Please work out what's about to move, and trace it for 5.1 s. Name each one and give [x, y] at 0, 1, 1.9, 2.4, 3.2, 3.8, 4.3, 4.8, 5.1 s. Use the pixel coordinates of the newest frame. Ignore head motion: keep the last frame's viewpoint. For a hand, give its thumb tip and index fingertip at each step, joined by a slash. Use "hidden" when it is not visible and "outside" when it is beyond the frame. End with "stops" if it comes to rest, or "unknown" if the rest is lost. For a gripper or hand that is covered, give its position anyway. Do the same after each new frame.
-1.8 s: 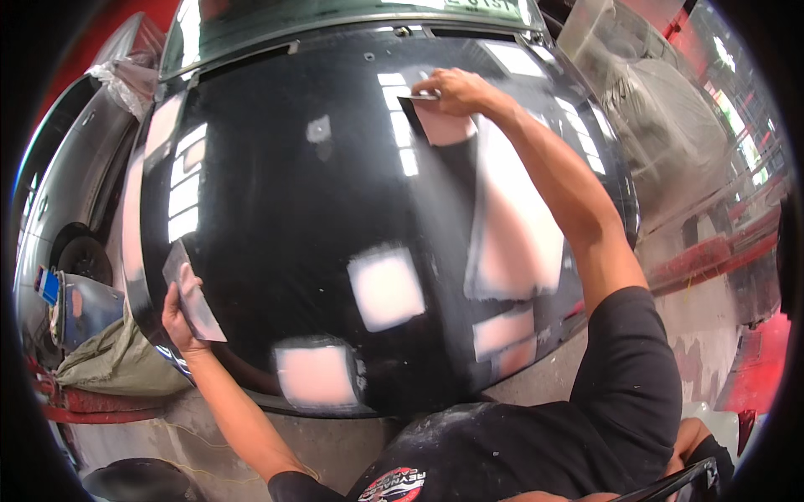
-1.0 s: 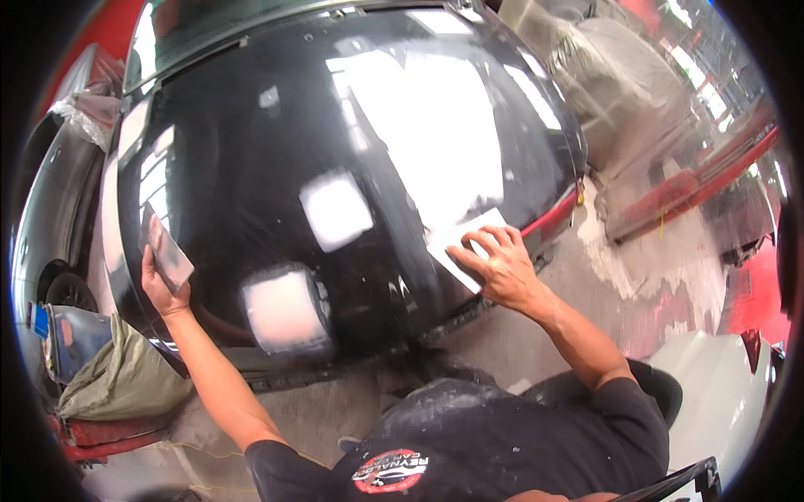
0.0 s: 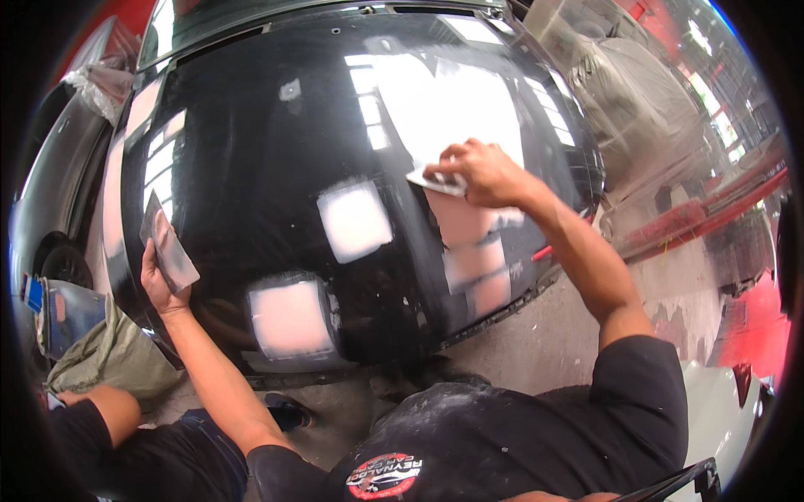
dark stained metal putty plate: [167, 246] [162, 267] [238, 296] [376, 344] [397, 321] [445, 270] [408, 201] [372, 293] [373, 304]
shiny metal filler spreader: [438, 182] [416, 61] [528, 248] [381, 60] [502, 264] [538, 225] [488, 239] [422, 55] [433, 77]
left hand: [147, 243]/[159, 218] [142, 261]/[150, 242] [203, 292]/[215, 270] [344, 347]/[335, 320] [362, 317]/[367, 290] [423, 256]/[427, 232] [376, 221]/[353, 198] [358, 311]/[322, 291] [350, 320]/[319, 299]
right hand: [470, 186]/[428, 176] [444, 66]/[417, 58] [526, 273]/[521, 237] [400, 65]/[372, 58] [513, 283]/[486, 268] [522, 262]/[510, 243] [506, 264]/[475, 239] [438, 61]/[418, 53] [450, 87]/[431, 75]

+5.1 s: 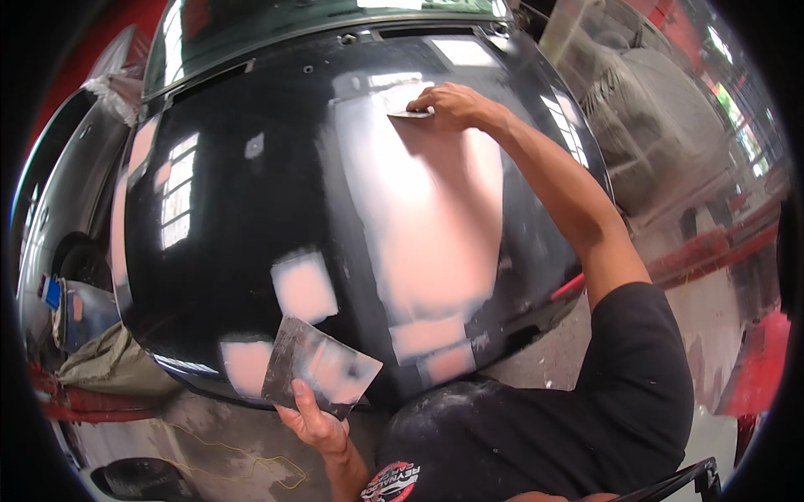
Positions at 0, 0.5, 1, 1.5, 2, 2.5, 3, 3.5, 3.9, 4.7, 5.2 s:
dark stained metal putty plate: [319, 369] [338, 358] [355, 363] [348, 386] [360, 347] [333, 342] [340, 347] [364, 361] [388, 346] [356, 365] [364, 384]
shiny metal filler spreader: [413, 113] [512, 307] [414, 109] [413, 161] [500, 326] [464, 237] [399, 87] [473, 187] [519, 299] [396, 104] [410, 168]
left hand: [293, 384]/[273, 359] [311, 368]/[303, 339] [331, 376]/[323, 350] [326, 397]/[318, 372] [326, 352]/[332, 323] [299, 343]/[302, 311] [307, 349]/[303, 322] [331, 358]/[330, 331] [357, 338]/[363, 311] [327, 369]/[321, 340] [338, 384]/[334, 361]
right hand: [432, 124]/[412, 110] [513, 325]/[504, 304] [428, 116]/[402, 99] [431, 167]/[408, 152] [501, 337]/[487, 317] [475, 242]/[450, 219] [420, 88]/[392, 85] [495, 196]/[465, 178] [520, 320]/[506, 296] [410, 113]/[383, 101] [432, 181]/[400, 162]

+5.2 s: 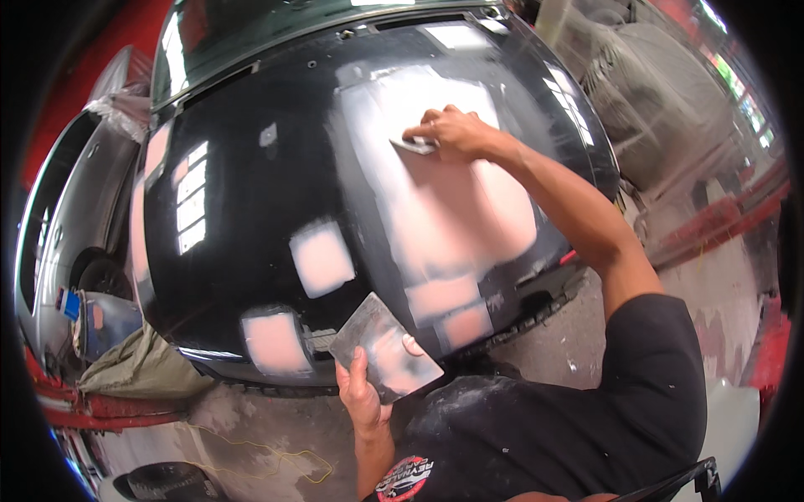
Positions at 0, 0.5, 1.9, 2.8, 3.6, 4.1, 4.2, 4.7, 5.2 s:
dark stained metal putty plate: [383, 350] [385, 343] [388, 261] [409, 306] [414, 312] [406, 339] [402, 342] [430, 309] [479, 324]
shiny metal filler spreader: [416, 144] [494, 280] [465, 76] [508, 182] [444, 76] [461, 132] [496, 191] [582, 225] [585, 232]
left hand: [358, 351]/[354, 330] [354, 340]/[357, 317] [375, 277]/[337, 258] [398, 316]/[375, 286] [405, 318]/[384, 295] [394, 348]/[373, 323] [390, 350]/[371, 324] [406, 307]/[400, 283] [465, 316]/[465, 290]
right hand: [437, 155]/[406, 139] [514, 301]/[476, 286] [491, 79]/[457, 69] [536, 190]/[508, 165] [462, 80]/[435, 65] [488, 138]/[456, 126] [517, 193]/[488, 177] [569, 269]/[556, 242] [591, 239]/[585, 173]

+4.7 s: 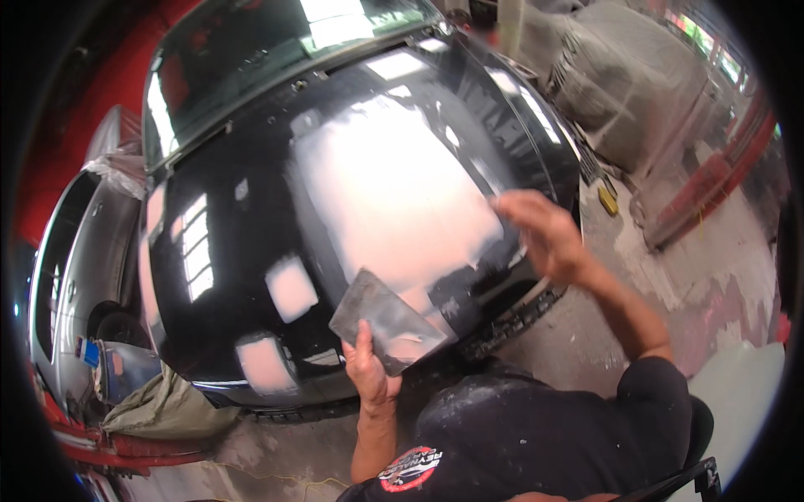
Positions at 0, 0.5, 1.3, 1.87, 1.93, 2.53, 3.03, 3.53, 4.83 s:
dark stained metal putty plate: [387, 323] [422, 330] [374, 375] [339, 385] [350, 379] [381, 319] [327, 302] [387, 257] [363, 238]
shiny metal filler spreader: [509, 220] [511, 226] [410, 346] [423, 429] [417, 414] [480, 256] [430, 299] [464, 198] [450, 229]
left hand: [363, 322]/[358, 302] [405, 323]/[407, 300] [348, 402]/[355, 339] [310, 398]/[297, 373] [327, 386]/[317, 362] [353, 325]/[358, 301] [320, 315]/[286, 297] [371, 265]/[357, 241] [361, 249]/[329, 230]
right hand: [508, 266]/[480, 242] [517, 231]/[499, 169] [426, 365]/[392, 352] [436, 428]/[404, 438] [440, 432]/[408, 441] [487, 281]/[461, 243] [451, 326]/[410, 310] [470, 218]/[442, 202] [474, 250]/[437, 242]

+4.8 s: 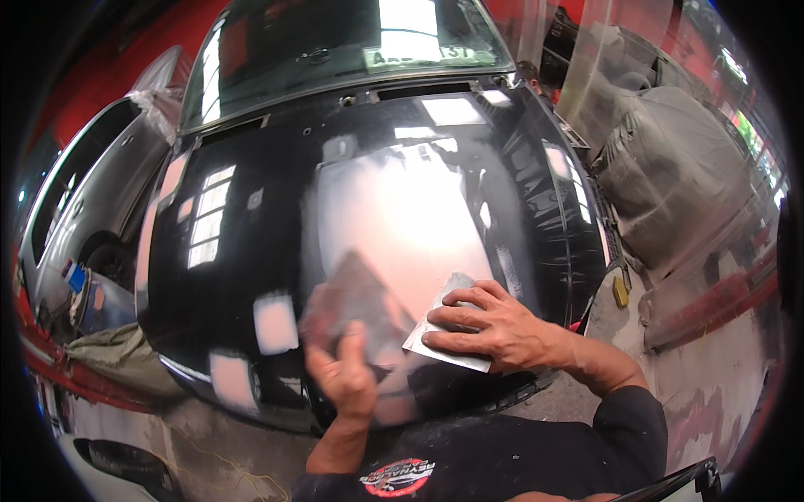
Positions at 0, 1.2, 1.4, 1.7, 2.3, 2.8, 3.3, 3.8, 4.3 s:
dark stained metal putty plate: [357, 314] [303, 388] [305, 400] [311, 407] [336, 395] [334, 404] [331, 415] [331, 419] [372, 375]
shiny metal filler spreader: [450, 325] [435, 147] [425, 147] [464, 203] [517, 356] [411, 150] [433, 210] [485, 362] [422, 433]
left hand: [351, 326]/[324, 293] [285, 396]/[267, 374] [284, 406]/[266, 386] [287, 414]/[273, 391] [315, 401]/[308, 371] [320, 412]/[306, 388] [316, 423]/[304, 398] [313, 423]/[303, 397] [360, 374]/[362, 351]
right hand: [467, 351]/[432, 337] [457, 152]/[435, 141] [443, 154]/[429, 144] [489, 207]/[462, 196] [534, 372]/[511, 345] [430, 160]/[407, 146] [450, 220]/[427, 203] [495, 392]/[464, 366] [429, 468]/[397, 462]

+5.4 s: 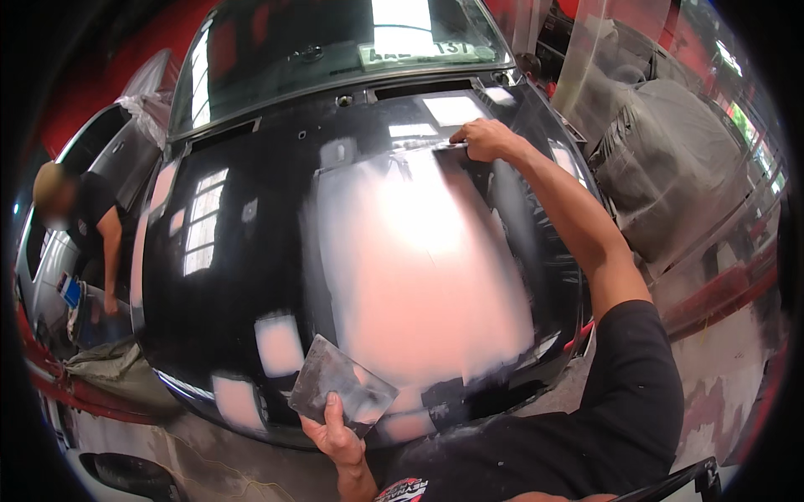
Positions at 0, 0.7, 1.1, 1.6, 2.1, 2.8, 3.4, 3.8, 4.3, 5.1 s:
dark stained metal putty plate: [342, 388] [366, 373] [351, 387] [355, 403] [377, 409] [352, 405] [360, 411] [368, 408] [356, 406] [353, 392]
shiny metal filler spreader: [452, 146] [526, 258] [438, 146] [499, 258] [539, 365] [413, 150] [501, 314] [522, 380] [492, 289] [422, 161]
left hand: [333, 397]/[314, 373] [352, 382]/[342, 355] [341, 399]/[324, 373] [341, 409]/[326, 383] [364, 416]/[357, 387] [344, 416]/[327, 393] [347, 418]/[337, 391] [355, 415]/[348, 385] [332, 406]/[317, 363] [335, 398]/[324, 369]
right hand: [479, 145]/[452, 141] [542, 270]/[516, 241] [460, 153]/[431, 139] [525, 263]/[494, 246] [549, 380]/[528, 356] [436, 155]/[413, 143] [506, 329]/[488, 308] [525, 393]/[510, 369] [495, 309]/[466, 290] [449, 167]/[420, 158]

